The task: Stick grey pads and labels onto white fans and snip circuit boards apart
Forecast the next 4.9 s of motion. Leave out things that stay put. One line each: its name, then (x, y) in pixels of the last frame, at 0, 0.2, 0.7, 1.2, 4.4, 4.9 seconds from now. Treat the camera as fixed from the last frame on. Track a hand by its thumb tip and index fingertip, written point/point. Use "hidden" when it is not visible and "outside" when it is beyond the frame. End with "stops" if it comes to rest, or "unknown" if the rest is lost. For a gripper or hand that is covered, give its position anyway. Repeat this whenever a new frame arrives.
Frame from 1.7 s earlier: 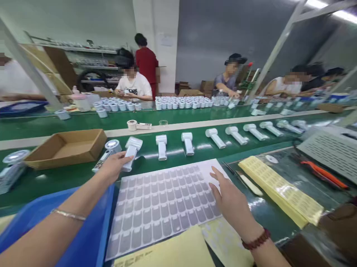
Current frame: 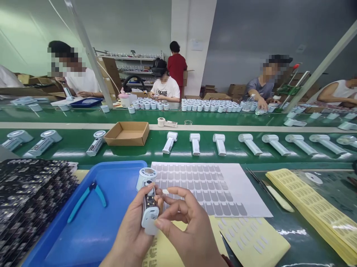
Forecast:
white handheld fan: (149, 199) (147, 200) (146, 198) (131, 201) (168, 139) (168, 139)
white handheld fan: (96, 143) (96, 143) (96, 143) (96, 143) (135, 134) (138, 154)
shallow cardboard box: (127, 133) (127, 133) (127, 133) (127, 133) hidden (330, 182)
left hand: (154, 187)/(154, 187) (152, 188)/(152, 189) (151, 188)/(151, 189) (144, 201)/(144, 196) (140, 137)/(137, 135) unknown
right hand: (157, 224)/(163, 194) (153, 223)/(160, 194) (151, 222)/(158, 193) (162, 222)/(160, 223) unknown

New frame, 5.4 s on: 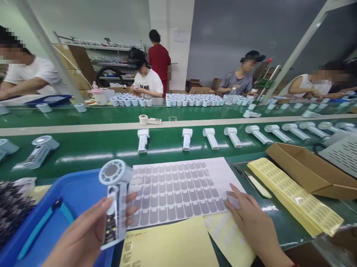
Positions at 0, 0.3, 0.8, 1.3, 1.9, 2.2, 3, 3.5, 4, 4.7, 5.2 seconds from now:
white handheld fan: (115, 202) (107, 228) (112, 236) (109, 234) (87, 237) (87, 260) (107, 249) (121, 224) (119, 177) (116, 137) (118, 143)
white handheld fan: (40, 152) (40, 152) (40, 152) (40, 152) (40, 152) (40, 152) (40, 152) (40, 152) (40, 152) (40, 152) (72, 166)
grey adhesive pad: hidden (223, 200) (127, 253) (126, 247) hidden hidden hidden hidden hidden hidden hidden
left hand: (120, 203)/(125, 193) (125, 208)/(133, 199) (138, 203)/(137, 204) (135, 202)/(133, 204) (122, 215)/(122, 211) (120, 244)/(125, 233) (133, 243)/(136, 233) (131, 208)/(131, 202) unknown
right hand: (229, 201)/(227, 187) (230, 203)/(230, 189) (136, 255)/(146, 204) (133, 249)/(143, 203) (136, 241)/(145, 210) (145, 261)/outside (145, 264)/outside (138, 240)/(137, 248) (144, 223)/(140, 233) (207, 164)/(204, 155) (205, 163)/(202, 155)

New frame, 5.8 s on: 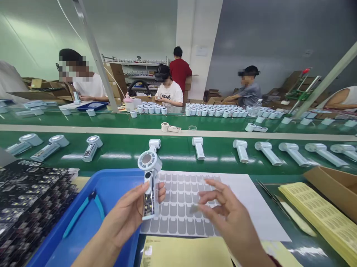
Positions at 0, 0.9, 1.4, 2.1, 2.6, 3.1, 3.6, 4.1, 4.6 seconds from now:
white handheld fan: (150, 185) (139, 227) (144, 231) (134, 255) (146, 232) (157, 213) (166, 196) (163, 155) (154, 150)
white handheld fan: (91, 148) (91, 148) (91, 148) (91, 148) (91, 148) (91, 148) (91, 148) (91, 148) (123, 144)
grey adhesive pad: (194, 209) (146, 243) (150, 244) hidden hidden hidden hidden hidden hidden
left hand: (151, 184)/(158, 180) (151, 199)/(152, 201) (154, 204)/(154, 208) (157, 248)/(157, 239) (164, 223)/(161, 214) unknown
right hand: (202, 199)/(206, 181) (152, 241)/(160, 206) (145, 250)/(168, 197) outside (162, 252)/(165, 260) (160, 234)/(159, 241) (160, 236)/(173, 193) (223, 188)/(221, 173) (231, 190)/(226, 182)

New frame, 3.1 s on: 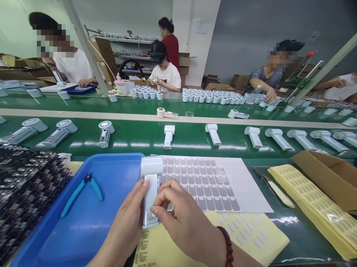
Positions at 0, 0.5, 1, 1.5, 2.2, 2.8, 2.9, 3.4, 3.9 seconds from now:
white handheld fan: (151, 189) (160, 174) (157, 138) (148, 132) stops
white handheld fan: (105, 133) (105, 133) (105, 133) (115, 129) (125, 153) (144, 196) (142, 196) (140, 197) (127, 208)
grey adhesive pad: hidden hidden hidden hidden (219, 167) (145, 221) (144, 219) (143, 219) hidden
right hand: (157, 210)/(155, 216) (156, 211)/(169, 174) (216, 170)/(216, 157) (224, 171)/(220, 165) (225, 167)/(224, 158) (153, 224)/(157, 187) (151, 224)/(156, 188) (146, 222)/(153, 183) (158, 245)/(158, 244)

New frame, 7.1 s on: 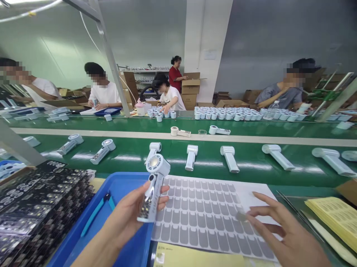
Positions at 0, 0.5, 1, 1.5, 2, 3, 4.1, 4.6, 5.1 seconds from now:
white handheld fan: (153, 188) (149, 237) (148, 236) (147, 239) (131, 239) hidden (150, 153) stops
white handheld fan: (103, 151) (103, 151) (103, 151) (103, 151) (103, 151) (103, 151) (132, 148) (133, 146) (150, 214)
grey adhesive pad: (241, 217) (152, 266) (151, 258) outside hidden hidden hidden hidden hidden
left hand: (153, 185)/(161, 185) (162, 210)/(158, 215) (158, 214)/(157, 215) (157, 222)/(159, 216) (145, 233)/(143, 224) unknown
right hand: (248, 216)/(249, 199) outside/(165, 218) (157, 265)/(164, 217) (157, 263)/(176, 205) (169, 251)/(163, 259) (173, 243)/(171, 251) (257, 228)/(250, 212) unknown

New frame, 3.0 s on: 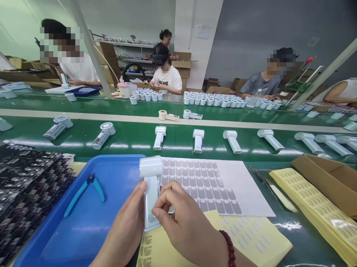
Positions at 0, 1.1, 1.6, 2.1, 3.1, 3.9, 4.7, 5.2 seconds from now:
white handheld fan: (104, 135) (115, 130) (116, 128) (137, 186) (135, 202) (121, 205) (128, 200) (147, 199)
grey adhesive pad: hidden hidden hidden (180, 218) (142, 219) hidden hidden hidden
right hand: (160, 211)/(157, 216) (231, 195)/(227, 184) unknown

